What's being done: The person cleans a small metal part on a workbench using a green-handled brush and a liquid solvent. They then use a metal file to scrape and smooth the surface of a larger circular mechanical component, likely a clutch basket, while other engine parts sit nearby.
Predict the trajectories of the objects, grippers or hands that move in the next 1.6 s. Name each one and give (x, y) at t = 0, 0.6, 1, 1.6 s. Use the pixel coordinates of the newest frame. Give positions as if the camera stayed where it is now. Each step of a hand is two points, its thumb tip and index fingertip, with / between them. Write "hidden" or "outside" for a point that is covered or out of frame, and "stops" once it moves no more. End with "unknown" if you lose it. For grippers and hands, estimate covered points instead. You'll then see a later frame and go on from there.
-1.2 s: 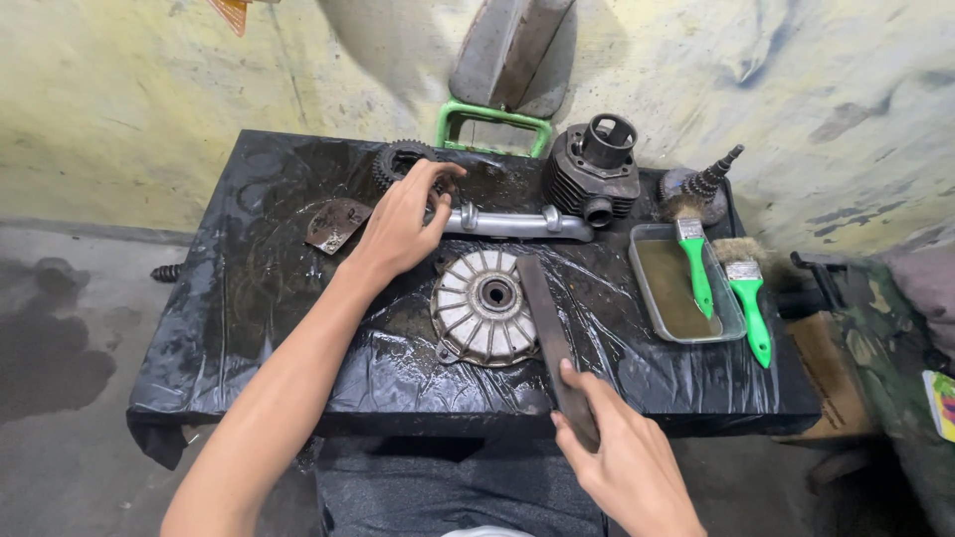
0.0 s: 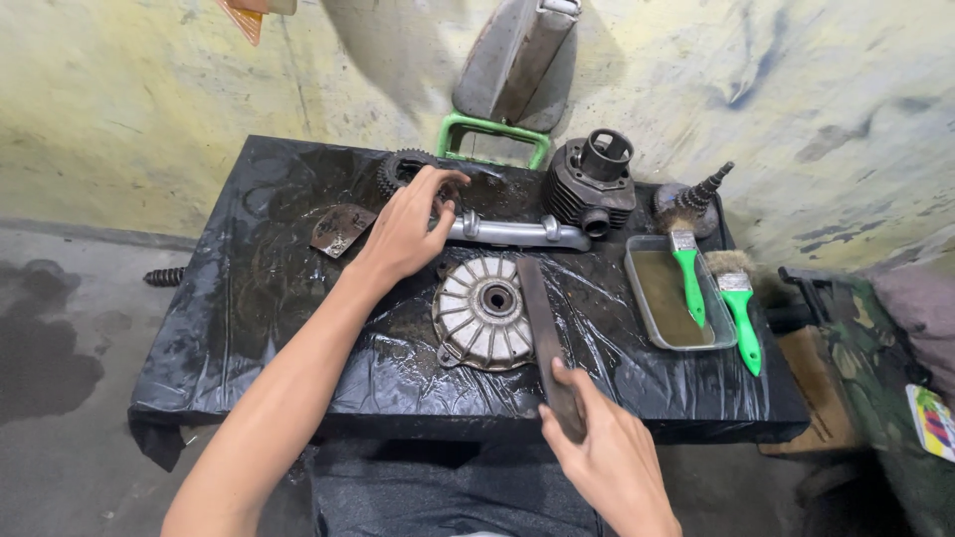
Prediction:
flat dark metal file: (548, 346) (542, 318) (541, 294) (489, 262)
left hand: (447, 207)/(465, 184) (446, 207)/(465, 184) (445, 205)/(464, 183) (440, 194)/(459, 165)
right hand: (543, 416)/(556, 372) (541, 378)/(546, 336) (577, 353)/(565, 309) (546, 261)/(525, 256)

